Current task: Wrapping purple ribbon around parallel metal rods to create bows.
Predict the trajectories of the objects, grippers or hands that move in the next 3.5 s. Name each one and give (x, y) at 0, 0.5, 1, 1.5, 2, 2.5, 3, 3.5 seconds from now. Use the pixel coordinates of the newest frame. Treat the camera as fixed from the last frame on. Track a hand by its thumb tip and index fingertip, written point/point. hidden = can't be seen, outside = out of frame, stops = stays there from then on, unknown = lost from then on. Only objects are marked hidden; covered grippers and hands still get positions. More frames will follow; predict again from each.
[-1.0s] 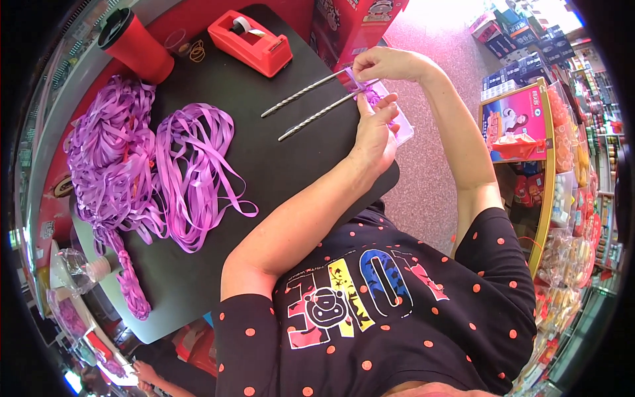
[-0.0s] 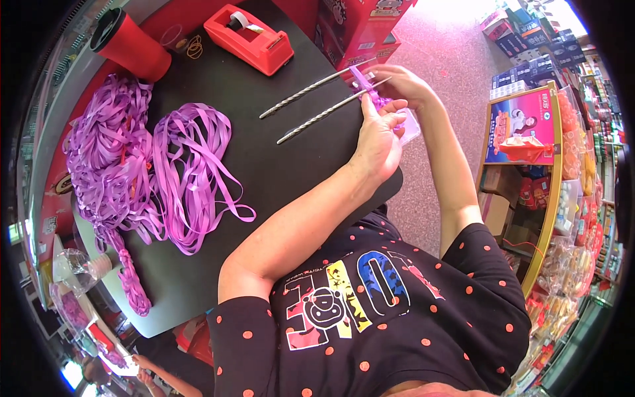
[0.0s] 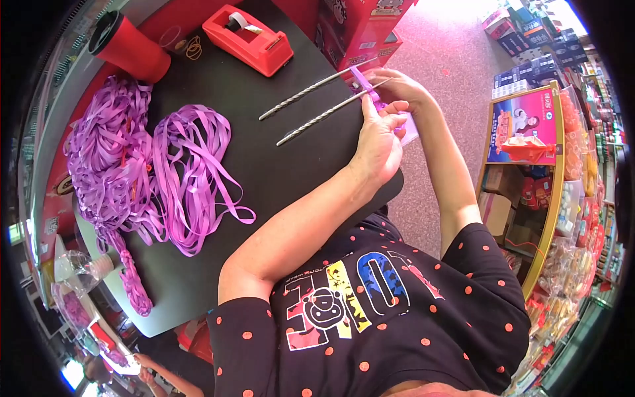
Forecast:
right hand: (367, 79)/(355, 78) (360, 84)/(343, 84) (364, 75)/(354, 77) (358, 84)/(341, 84) (364, 82)/(350, 83) (371, 65)/(362, 80) (367, 71)/(362, 76) (356, 86)/(344, 91)

